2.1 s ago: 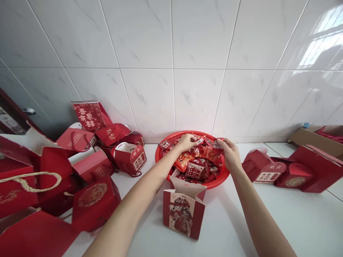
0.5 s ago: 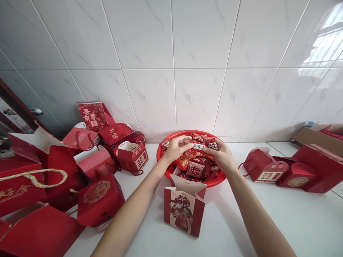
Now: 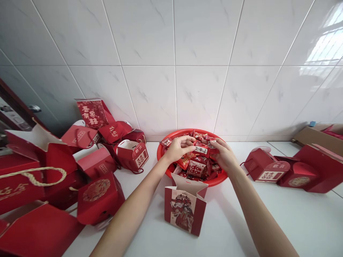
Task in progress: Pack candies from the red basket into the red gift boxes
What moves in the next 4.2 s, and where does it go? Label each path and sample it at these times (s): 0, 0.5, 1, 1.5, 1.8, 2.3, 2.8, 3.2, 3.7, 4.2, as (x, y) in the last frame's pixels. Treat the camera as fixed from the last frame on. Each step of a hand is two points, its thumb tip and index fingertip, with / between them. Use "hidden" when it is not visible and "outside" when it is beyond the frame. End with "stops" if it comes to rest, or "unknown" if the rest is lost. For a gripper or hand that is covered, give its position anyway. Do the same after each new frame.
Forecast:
small red candy packet with white lettering: (213, 146) (206, 147) (215, 143) (218, 141) (218, 141) (218, 141) (217, 142) (219, 142) (217, 143) (224, 141)
slim red candy with white label: (201, 150) (200, 151) (208, 144) (211, 143) (211, 143) (211, 143) (211, 144) (213, 145) (211, 146) (217, 143)
orange-red snack packet: (184, 162) (184, 162) (184, 157) (182, 139) (180, 139) stops
white double-happiness candy packet: (196, 168) (196, 168) (196, 168) (196, 168) (196, 165) (195, 161) (194, 156) (193, 142) (199, 142) (204, 142)
left hand: (197, 148)/(196, 142) (197, 148)/(196, 142) (183, 150)/(182, 145) (182, 138)/(181, 132) (181, 138)/(182, 134) (191, 175)/(196, 173) (192, 147)/(188, 153) (188, 140)/(186, 139) (194, 149)/(193, 143) (195, 167)/(198, 161)
right hand: (208, 141)/(209, 140) (200, 150)/(201, 141) (206, 144)/(210, 141) (209, 142)/(214, 139) (209, 142)/(212, 139) (209, 142)/(212, 139) (209, 143)/(212, 140) (210, 141)/(213, 140) (207, 142)/(209, 141) (213, 138)/(216, 139)

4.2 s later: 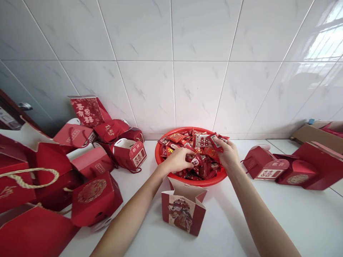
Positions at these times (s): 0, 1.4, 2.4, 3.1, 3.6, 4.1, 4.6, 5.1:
small red candy packet with white lettering: (223, 139) (222, 140) (222, 139) (222, 140) (222, 140) (221, 140) (215, 142) (214, 142)
slim red candy with white label: (216, 141) (215, 142) (215, 142) (216, 142) (215, 142) (214, 143) (207, 143) (206, 143)
white double-happiness candy packet: (203, 141) (203, 142) (203, 143) (202, 143) (202, 142) (201, 142) (198, 144) (196, 143)
red candy packet with round white emblem: (195, 162) (189, 148) (184, 152) (193, 172) stops
red polka-dot candy packet: hidden hidden (178, 168) (188, 160) (196, 154) (188, 145) (185, 144) (183, 145)
left hand: (193, 166)/(196, 159) (193, 148)/(190, 140) (185, 148)/(190, 148) (186, 165)/(197, 164) (191, 150)/(194, 154) (185, 141)/(187, 142) (192, 144)/(186, 144) (192, 143)/(190, 145)
right hand: (212, 137)/(215, 138) (211, 138)/(214, 138) (211, 138)/(214, 139) (211, 138)/(214, 139) (211, 138)/(214, 139) (210, 138)/(213, 139) (205, 142)/(205, 139) (204, 144)/(204, 138)

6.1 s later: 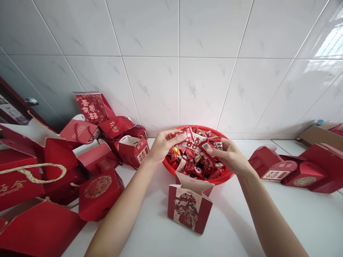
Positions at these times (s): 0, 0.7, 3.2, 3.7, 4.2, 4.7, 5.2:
red gift box with bride illustration: (190, 204) (190, 204) hidden hidden (192, 218) (194, 212) (195, 212)
small red candy packet with white lettering: (217, 144) (247, 164) (211, 220) (215, 209) (211, 206) (212, 198) (221, 186)
slim red candy with white label: (206, 148) (228, 164) (200, 217) (197, 208) (195, 206) hidden hidden
white double-happiness candy packet: (194, 143) (205, 161) hidden hidden hidden hidden hidden
red polka-dot candy packet: (184, 135) (164, 165) hidden hidden outside outside (177, 225)
left hand: (188, 136)/(189, 136) (173, 173)/(174, 169) unknown
right hand: (207, 149)/(205, 142) (224, 172)/(217, 160) (201, 223)/(191, 226) (199, 224)/(194, 227) (199, 209)/(207, 216) (196, 204)/(213, 206) (207, 168)/(207, 182)

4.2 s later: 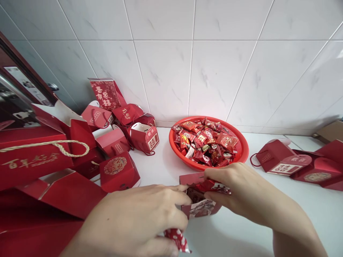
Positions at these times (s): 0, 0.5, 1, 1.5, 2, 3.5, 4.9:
red gift box with bride illustration: (199, 198) (201, 194) (203, 194) (203, 198) (204, 202) (204, 216) (203, 207)
small red candy packet with white lettering: (220, 188) (221, 180) (234, 168) (206, 174) (208, 182) hidden hidden
red polka-dot candy packet: (177, 239) (179, 225) (188, 199) (183, 207) (179, 217) (225, 195) hidden
left hand: outside/(178, 248) (178, 243)/(180, 235) (199, 220)/(196, 210) (197, 238)/(197, 218) (194, 256)/(194, 237) (193, 232)/(189, 223) (191, 213)/(189, 202)
right hand: (207, 190)/(215, 196) (206, 185)/(222, 188) (221, 151)/(219, 164) (211, 171)/(206, 168) (217, 185)/(207, 189) (233, 198)/(231, 204) (225, 219)/(201, 195)

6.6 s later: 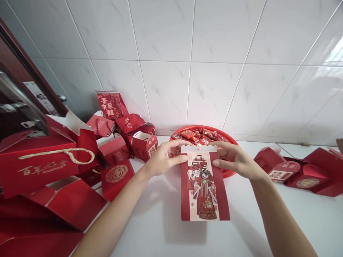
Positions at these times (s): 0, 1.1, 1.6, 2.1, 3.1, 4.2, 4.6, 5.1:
red gift box with bride illustration: (204, 185) (205, 186) (250, 191) (263, 158) (261, 166) (268, 166) stops
left hand: (191, 157)/(193, 147) (193, 160)/(195, 155) (196, 157)/(193, 162) (191, 152)/(191, 144) (192, 155)/(192, 150) (191, 157)/(192, 152) (169, 140)/(170, 137) (151, 145)/(151, 147)
right hand: (213, 162)/(204, 149) (212, 161)/(209, 154) (244, 170)/(244, 176) (266, 148)/(264, 152) (242, 155)/(240, 159) (240, 140)/(251, 152) (208, 151)/(211, 157) (208, 151)/(212, 158)

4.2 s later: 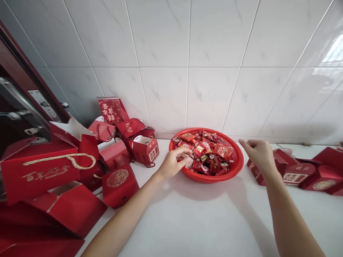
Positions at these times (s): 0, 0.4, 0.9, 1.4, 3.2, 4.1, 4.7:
small red gift box with double-happiness panel and cord: (145, 150) (145, 150) (146, 154) (156, 174) (198, 210) (192, 209) (192, 209)
left hand: (191, 159)/(192, 155) (169, 143)/(170, 140) (152, 148)/(152, 150) (159, 157)/(153, 169) (188, 228)/(196, 204) (192, 167)/(196, 168) (188, 161)/(193, 164)
right hand: (239, 141)/(251, 153) (207, 153)/(212, 159) (208, 154)/(212, 160) (207, 152)/(211, 159) (211, 189)/(200, 180) (217, 153)/(215, 157) (212, 158)/(209, 160)

